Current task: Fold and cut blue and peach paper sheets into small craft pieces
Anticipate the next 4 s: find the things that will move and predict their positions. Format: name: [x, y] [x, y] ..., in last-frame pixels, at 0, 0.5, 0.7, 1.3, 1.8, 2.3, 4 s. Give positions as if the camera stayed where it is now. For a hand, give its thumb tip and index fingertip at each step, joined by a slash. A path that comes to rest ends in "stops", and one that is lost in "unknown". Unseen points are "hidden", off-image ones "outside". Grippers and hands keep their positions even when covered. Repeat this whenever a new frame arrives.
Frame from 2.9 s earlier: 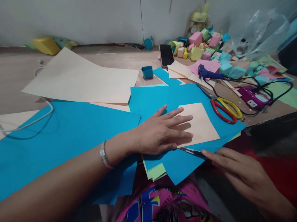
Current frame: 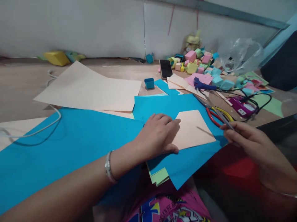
folded peach paper sheet: [191, 130] [189, 129] [189, 130] [188, 132] [157, 81] [121, 58] [185, 102]
slim craft knife: [222, 117] [240, 104] [217, 103] [177, 107] [205, 82] [174, 126] [180, 89]
narrow peach paper strip: hidden hidden hidden hidden [176, 131] [166, 134] [175, 82]
left hand: [178, 154]/[180, 123] [171, 141]/[170, 118] [171, 141]/[170, 119] [172, 140]/[169, 119] [144, 86]/[145, 94] [120, 76]/[123, 82] [152, 102]/[158, 107]
right hand: [225, 131]/[221, 129] [226, 119]/[226, 120] [212, 116]/[208, 114] [182, 117]/[182, 115] [189, 101]/[193, 100] [179, 137]/[183, 135] [185, 95]/[184, 91]

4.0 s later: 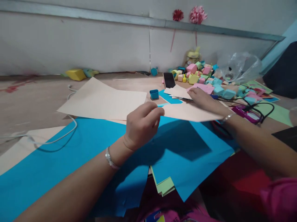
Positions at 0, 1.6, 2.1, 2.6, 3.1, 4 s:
folded peach paper sheet: [188, 112] [183, 140] [181, 134] [180, 132] [180, 132] [178, 130]
left hand: [158, 113]/[164, 117] [165, 155]/[172, 159] [167, 143]/[159, 148] [168, 145]/[168, 140] [170, 144]/[165, 134] [170, 145]/[169, 156]
right hand: [189, 104]/[187, 100] [201, 150]/[197, 148] [192, 143]/[188, 142] [189, 140]/[194, 143] [187, 139]/[193, 142] [184, 146]/[180, 148]

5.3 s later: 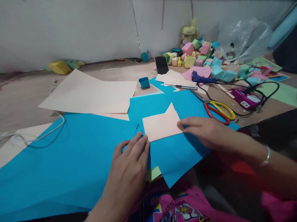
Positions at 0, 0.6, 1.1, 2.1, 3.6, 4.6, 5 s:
folded peach paper sheet: [163, 125] [167, 124] [167, 123] [170, 120] [169, 121] [167, 118] [166, 117]
slim craft knife: [182, 87] [173, 79] [195, 114] [189, 129] [177, 136] [169, 140] [170, 140]
left hand: [141, 157]/[151, 143] [158, 135]/[155, 103] [152, 126]/[153, 127] [174, 132]/[182, 122] stops
right hand: [192, 129]/[180, 132] [175, 81]/[181, 80] [203, 117]/[193, 113] [205, 129]/[190, 128] [188, 140]/[177, 136] [171, 145]/[171, 142] [169, 143]/[174, 144]

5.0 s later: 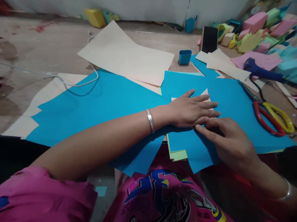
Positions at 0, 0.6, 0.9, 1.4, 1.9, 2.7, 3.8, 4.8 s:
folded peach paper sheet: [204, 102] [205, 102] [199, 117] [192, 109] [200, 110] [199, 76] [195, 71] [201, 80]
slim craft knife: [194, 128] [190, 132] [232, 117] [251, 92] [251, 92] [251, 92] [251, 92] [255, 94]
rectangular peach paper piece: hidden hidden hidden hidden [237, 74] [259, 55] stops
left hand: [210, 122]/[220, 114] [209, 122]/[220, 114] [212, 108]/[230, 98] [187, 69]/[196, 66] [185, 76]/[194, 71] [170, 48]/[180, 56] [177, 73]/[184, 62] [181, 77]/[175, 83]
right hand: [200, 129]/[203, 132] [196, 134]/[207, 141] [247, 130]/[231, 118] [207, 124]/[201, 106] [246, 84]/[243, 74] [218, 74]/[212, 82] [199, 78]/[195, 80] [267, 107]/[262, 102]

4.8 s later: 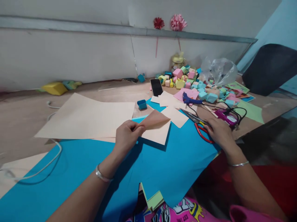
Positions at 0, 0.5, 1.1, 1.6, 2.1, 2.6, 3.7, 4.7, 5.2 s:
folded peach paper sheet: [156, 126] [158, 126] [162, 127] [166, 149] [171, 161] [167, 159] [163, 143] [164, 139] [163, 140]
slim craft knife: [196, 117] [193, 116] [187, 124] [189, 120] [180, 119] [175, 122] hidden [187, 146] [188, 149]
left hand: [143, 127]/[140, 133] [145, 128]/[140, 134] [146, 128]/[144, 135] [154, 135]/[148, 112] [162, 154]/[160, 147] [156, 148]/[155, 149] [152, 136]/[150, 137] [170, 154]/[174, 144] [173, 162]/[179, 147]
right hand: [205, 124]/[203, 120] [200, 122]/[197, 120] [169, 139]/[179, 145] [175, 147]/[181, 149] [175, 152]/[179, 150] [178, 137]/[177, 135] unknown

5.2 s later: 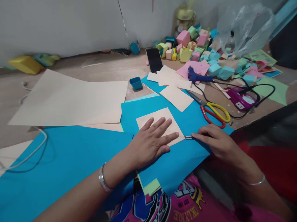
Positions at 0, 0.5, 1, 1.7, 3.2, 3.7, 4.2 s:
folded peach paper sheet: [161, 126] [162, 126] [162, 129] [161, 130] [177, 119] [183, 120] [157, 95]
slim craft knife: [189, 138] [183, 145] [173, 152] [165, 159] [196, 101] stops
left hand: [172, 151]/[179, 135] [171, 151]/[179, 135] [173, 152]/[180, 135] [174, 155]/[179, 135] [146, 118]/[148, 107] [156, 124]/[157, 124] [123, 79]/[125, 81]
right hand: [203, 140]/[190, 135] [199, 148]/[187, 142] [182, 154]/[179, 153] [175, 161]/[169, 159] [192, 132]/[188, 125] [197, 128]/[198, 125] [201, 127]/[200, 115]

